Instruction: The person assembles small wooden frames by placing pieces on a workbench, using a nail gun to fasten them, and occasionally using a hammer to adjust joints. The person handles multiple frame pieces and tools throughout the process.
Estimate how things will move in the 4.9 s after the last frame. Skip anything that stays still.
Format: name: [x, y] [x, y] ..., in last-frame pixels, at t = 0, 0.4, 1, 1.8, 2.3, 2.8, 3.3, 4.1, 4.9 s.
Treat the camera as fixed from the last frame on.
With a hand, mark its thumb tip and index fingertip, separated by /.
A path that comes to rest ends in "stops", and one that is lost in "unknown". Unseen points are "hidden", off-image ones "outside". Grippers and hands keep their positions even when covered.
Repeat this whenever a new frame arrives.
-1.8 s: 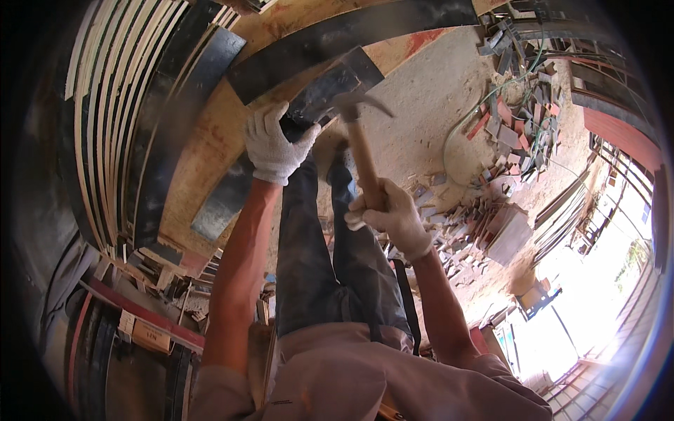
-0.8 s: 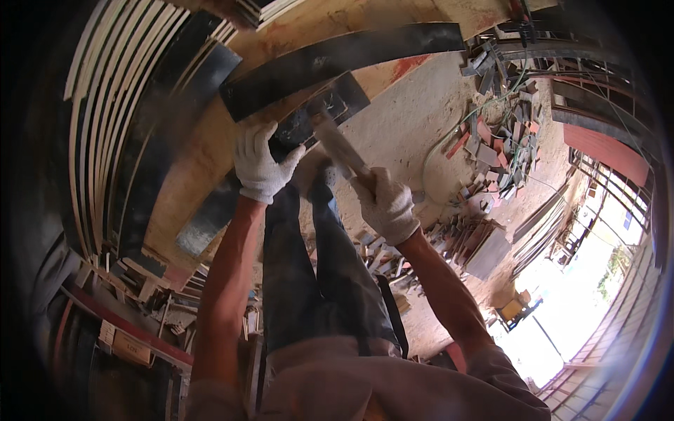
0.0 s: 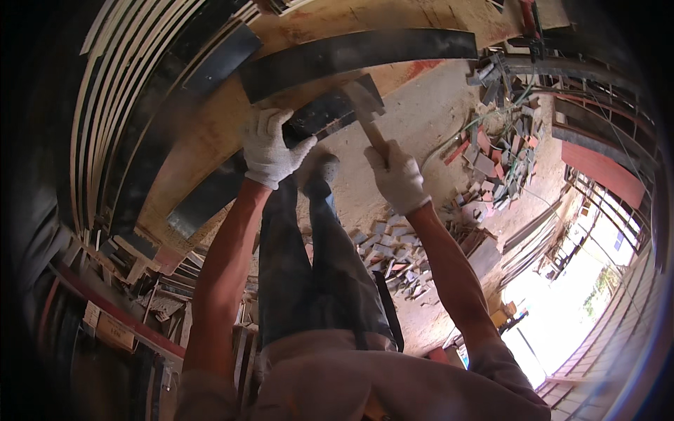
claw hammer with wooden handle: [371, 126] [337, 154] [328, 139] [400, 104] [369, 39] [369, 39] [377, 35] [461, 134] [434, 201]
long black plywood strip: [253, 168] [255, 165] [253, 167] [253, 160] [273, 146] [276, 137] [245, 139] [339, 79] [439, 96]
small worn black plywood block: [323, 112] [323, 112] [323, 112] [323, 112] [348, 111] [419, 223] hidden hidden hidden
left hand: [312, 137]/[292, 110] [305, 132]/[293, 109] [311, 136]/[290, 112] [317, 136]/[290, 109] [315, 143]/[290, 113] [305, 149]/[290, 100] [282, 151]/[265, 94] [383, 134]/[368, 81] [513, 51]/[509, 62]
right hand: [370, 152]/[381, 152] [347, 173]/[365, 166] [342, 170]/[359, 167] [391, 126]/[399, 135] [346, 102]/[361, 96] [426, 233]/[427, 237] [375, 37]/[384, 47] [465, 126]/[459, 128] [441, 190]/[439, 196]

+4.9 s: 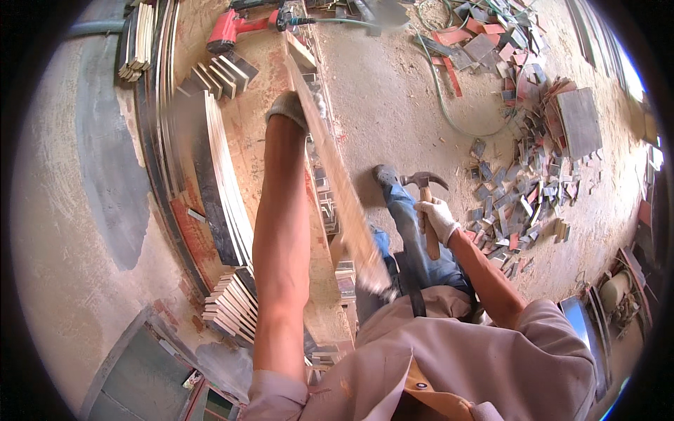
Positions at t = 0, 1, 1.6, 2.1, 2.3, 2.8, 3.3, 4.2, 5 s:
claw hammer with wooden handle: [428, 208] [447, 223] [436, 231] [442, 228] [419, 217] [409, 224] [295, 107] hidden hidden
long black plywood strip: [335, 174] [212, 191] hidden hidden hidden hidden hidden hidden hidden
long black plywood strip: hidden [293, 190] [222, 189] [204, 187] [205, 191] [195, 194] [204, 185] [213, 189] [213, 189]
left hand: [291, 79]/[306, 81] [312, 187]/[275, 174] [225, 161]/[178, 157] [214, 161]/[180, 147] [210, 158]/[177, 147] [204, 164]/[165, 165] [216, 164]/[179, 160] [334, 180]/[335, 178] [485, 184]/[483, 181]
right hand: [416, 205]/[421, 209] [437, 222]/[441, 224] [428, 229]/[430, 234] [427, 225]/[429, 225] [411, 220]/[416, 215] [401, 225]/[402, 225] [276, 125]/[284, 124] [494, 282]/[493, 285] [501, 179]/[508, 183]

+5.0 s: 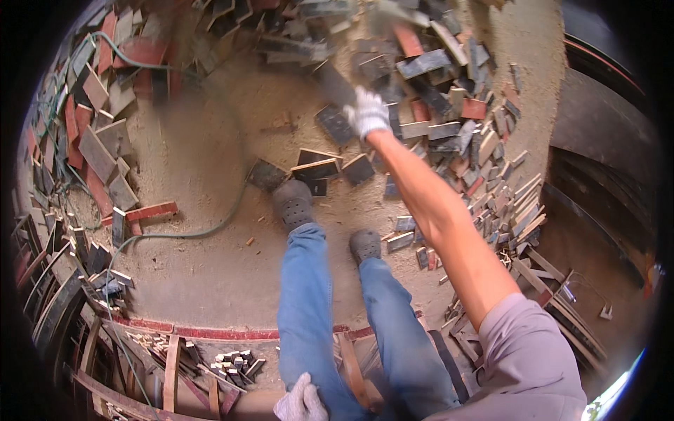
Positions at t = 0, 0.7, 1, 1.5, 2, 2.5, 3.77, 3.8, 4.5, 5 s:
small black plywood block: [335, 86] [336, 418] outside outside outside outside outside outside outside outside
left hand: [308, 388]/[303, 377] [382, 414]/outside outside outside outside outside outside outside outside outside
right hand: [345, 108]/[359, 89] outside/[358, 410] outside outside outside [182, 416]/[161, 412] outside outside outside outside

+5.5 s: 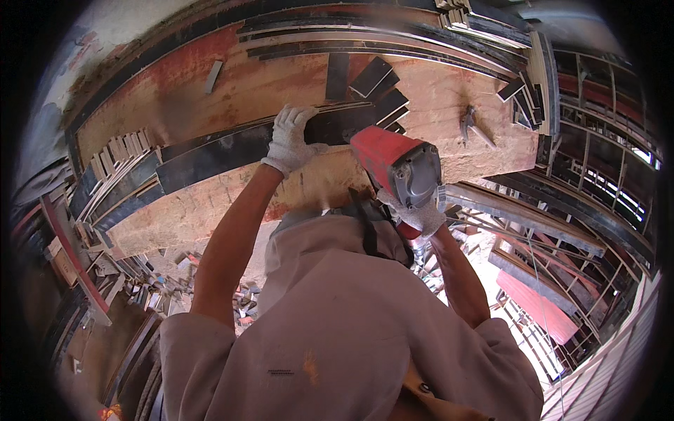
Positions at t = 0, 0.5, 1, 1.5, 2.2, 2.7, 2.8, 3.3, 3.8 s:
red pneumatic nail gun: [397, 168] [387, 163] [440, 208] [423, 227] [413, 231] [413, 232] [408, 229] [403, 236] [395, 238]
long black plywood strip: [258, 142] [252, 146] [200, 205] [134, 238] [144, 206] [145, 195] [142, 200] [132, 186] [123, 189]
small black plywood block: [329, 127] [323, 127] [289, 172] [158, 211] [169, 182] [176, 175] [175, 185] hidden hidden
left hand: [324, 147]/[315, 111] [325, 149]/[315, 113] [252, 183]/[253, 152] [149, 226]/[138, 210] [128, 204]/[143, 200] [137, 183]/[143, 184] [133, 189]/[137, 188] [120, 174]/[130, 164] [130, 187]/[132, 185]
right hand: [377, 197]/[378, 176] [372, 188]/[376, 177] [421, 225]/[426, 216] [411, 239]/[417, 231] [403, 235]/[408, 226] [401, 237]/[407, 227] [401, 236]/[407, 226] [396, 249]/[403, 237] [378, 256]/[387, 240]

